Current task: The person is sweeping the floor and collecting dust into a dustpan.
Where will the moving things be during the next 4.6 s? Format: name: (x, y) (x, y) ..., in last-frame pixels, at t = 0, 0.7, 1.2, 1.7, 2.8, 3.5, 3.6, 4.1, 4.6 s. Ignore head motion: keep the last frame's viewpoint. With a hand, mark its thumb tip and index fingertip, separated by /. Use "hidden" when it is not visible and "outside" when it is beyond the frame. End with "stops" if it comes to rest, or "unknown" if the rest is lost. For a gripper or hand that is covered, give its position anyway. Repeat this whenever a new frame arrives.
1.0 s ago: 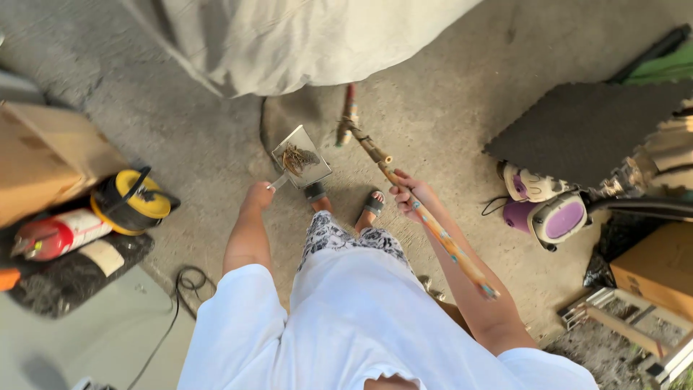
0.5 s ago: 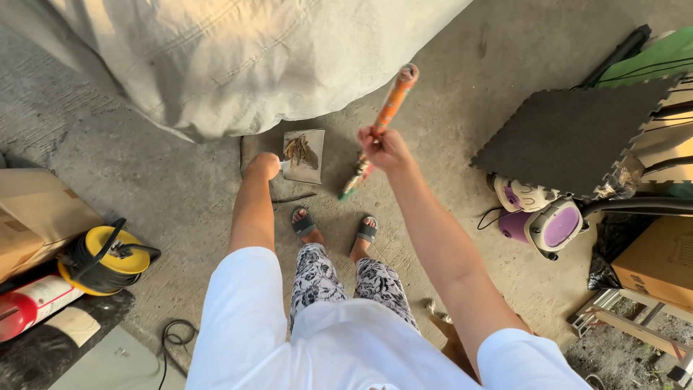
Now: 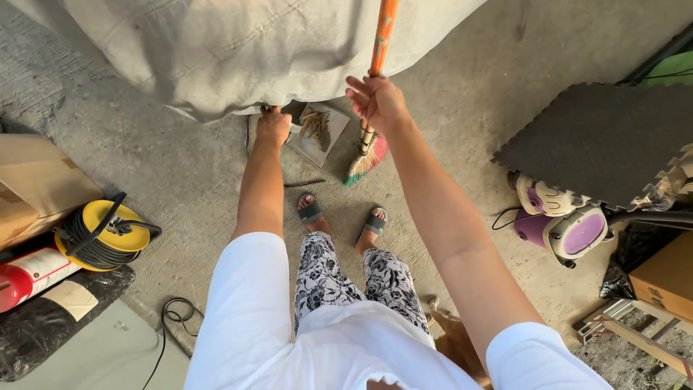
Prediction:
broom with orange handle and multicolored bristles: (372, 95) (359, 106) (348, 112) stops
dark gray interlocking foam mat: (601, 139) (601, 139) (601, 139) (601, 139) (609, 143) (582, 87) (578, 80) (589, 58) (550, 18)
left hand: (282, 124)/(286, 122) (272, 142)/(277, 127) (436, 167)/(441, 160) (561, 179)/(567, 171) (624, 93)/(627, 84) (660, 68)/(678, 50) (645, 55)/(659, 34) (517, 45)/(486, 49) (458, 38)/(451, 38)
right hand: (365, 82)/(364, 76) (378, 112)/(381, 103) (495, 155)/(486, 145) (620, 211)/(613, 204) (661, 165)/(691, 161) (668, 111)/(662, 96) (681, 96)/(673, 80) outside/(665, 23) outside

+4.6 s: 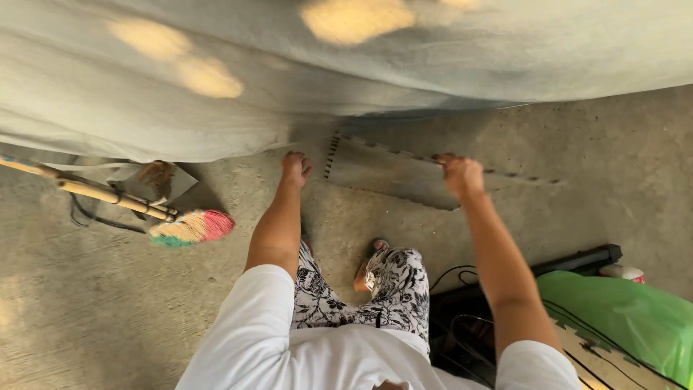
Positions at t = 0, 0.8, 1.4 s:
dark gray interlocking foam mat: (417, 173) (412, 149) (402, 145)
left hand: (299, 150)/(299, 146) (272, 131)/(273, 122) (277, 135)/(285, 128)
right hand: (444, 162)/(434, 155) (400, 167)/(391, 155) (391, 163)/(382, 152)

